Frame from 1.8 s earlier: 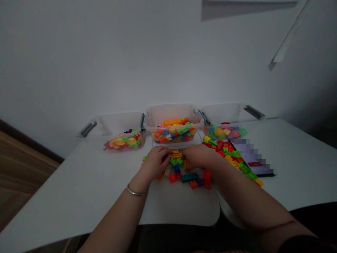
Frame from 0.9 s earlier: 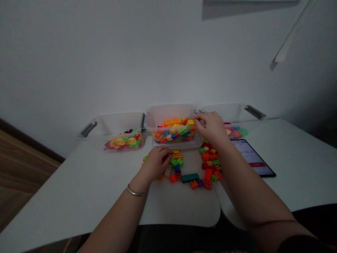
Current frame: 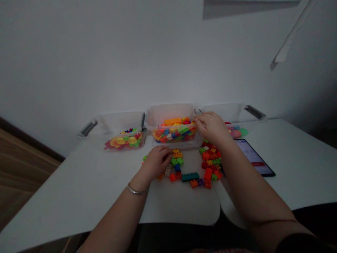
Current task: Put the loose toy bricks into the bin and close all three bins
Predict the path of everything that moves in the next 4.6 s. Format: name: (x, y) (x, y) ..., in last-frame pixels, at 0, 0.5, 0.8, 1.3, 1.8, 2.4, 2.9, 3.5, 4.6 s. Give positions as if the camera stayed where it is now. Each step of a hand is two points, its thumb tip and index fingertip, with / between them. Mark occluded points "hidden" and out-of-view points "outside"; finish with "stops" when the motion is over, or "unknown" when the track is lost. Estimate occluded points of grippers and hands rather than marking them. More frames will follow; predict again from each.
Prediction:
small blue brick: (177, 168) (177, 168) (177, 168) (179, 162) (191, 121) stops
small orange brick: (179, 175) (179, 175) (179, 175) (179, 175) (179, 175) (179, 175) (179, 175) (179, 175) (200, 114)
right hand: (197, 120)/(194, 123) (183, 156)/(178, 158) (179, 169)/(177, 167) (182, 159)/(175, 159) (196, 119)/(193, 116) (196, 120)/(194, 120) (189, 133)/(184, 133) (177, 175)/(177, 171) (201, 113)/(200, 112)

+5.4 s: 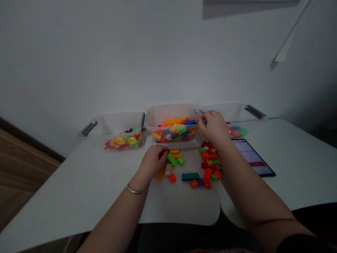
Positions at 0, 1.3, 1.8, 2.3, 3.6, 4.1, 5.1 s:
long lime green brick: (172, 160) (170, 156) (172, 146) (182, 120) hidden (161, 123) (161, 123)
small lime green brick: (181, 161) (181, 161) (181, 161) (181, 161) (181, 161) (183, 147) (187, 119)
left hand: (166, 152)/(170, 152) (164, 152)/(167, 150) (161, 146)/(166, 148) (163, 149)/(166, 148) (164, 150)/(168, 151) stops
right hand: (201, 119)/(200, 121) (169, 161)/(171, 154) (176, 148)/(170, 141) (184, 124)/(183, 117) (177, 156)/(179, 155) (177, 161)/(177, 155) (189, 121)/(187, 116)

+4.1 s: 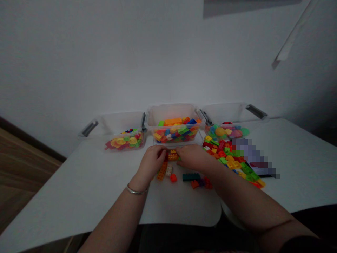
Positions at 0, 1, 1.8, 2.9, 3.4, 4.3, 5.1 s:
small lime green brick: (184, 147) (187, 119) hidden hidden hidden hidden hidden
long yellow brick: (173, 157) (173, 157) (173, 157) (176, 161) (177, 159) (178, 129) (175, 130)
right hand: (178, 161)/(178, 155) (189, 121)/(188, 115) (185, 129)/(182, 119) (178, 155)/(176, 157) (179, 160)/(174, 157) (182, 131)/(181, 122) (187, 127)/(183, 114)

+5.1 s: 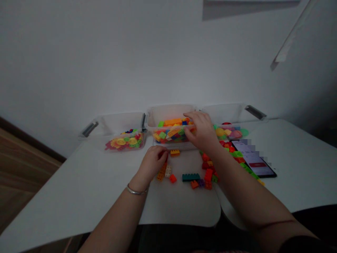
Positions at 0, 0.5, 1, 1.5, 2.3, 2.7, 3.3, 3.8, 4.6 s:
yellow brick: (175, 153) (175, 152) (175, 153) (176, 156) (192, 120) hidden hidden hidden hidden
left hand: (165, 152)/(169, 153) (165, 152)/(168, 152) (165, 152)/(168, 153) (165, 152)/(168, 153) (165, 152)/(167, 154) (165, 152)/(168, 154) (165, 152)/(167, 153) (155, 149)/(162, 146) (162, 152)/(164, 151)
right hand: (186, 127)/(183, 115) (174, 155)/(173, 152) (175, 153)/(175, 154) (177, 154)/(177, 155) (194, 121)/(189, 119) (189, 126)/(187, 127) (196, 119)/(193, 114) (171, 157)/(166, 157) (176, 158)/(177, 160)

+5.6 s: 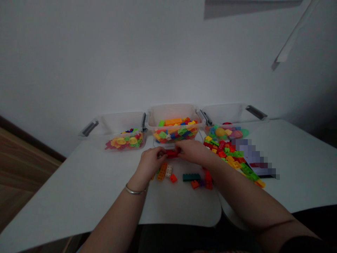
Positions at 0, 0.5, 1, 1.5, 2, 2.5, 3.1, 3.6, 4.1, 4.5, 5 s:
long red brick: (172, 153) (186, 118) (177, 131) (174, 133) stops
dark red brick: (167, 153) (167, 153) (167, 153) (167, 153) (167, 152) (168, 154) (174, 154) (183, 125) (186, 124) (183, 128) (185, 127)
left hand: (165, 155)/(166, 154) (162, 150)/(162, 142) (162, 149)/(164, 148) stops
right hand: (179, 153)/(177, 153) (196, 118)/(190, 118) (182, 134)/(180, 122) (184, 130)/(179, 119) (170, 154)/(165, 150) (169, 155)/(168, 155) (175, 153)/(173, 155) (184, 126)/(177, 125) (185, 127)/(182, 123) (181, 136)/(179, 122) (185, 131)/(180, 122)

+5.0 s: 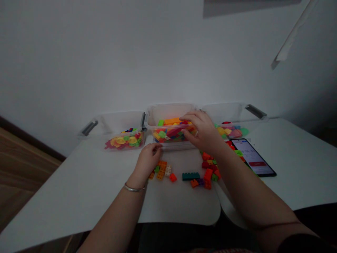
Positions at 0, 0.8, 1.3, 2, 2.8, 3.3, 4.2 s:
white brick: (168, 171) (169, 170) (172, 162) (174, 144) (191, 116) (193, 118) (197, 120)
long yellow-orange brick: (162, 164) (162, 164) (166, 155) (166, 155) (166, 155) (166, 155) (167, 158)
right hand: (184, 130)/(179, 121) (172, 167)/(168, 166) (173, 158)/(172, 159) (178, 144)/(171, 143) (191, 123)/(188, 118) (195, 120)/(189, 111) (173, 161)/(174, 160)

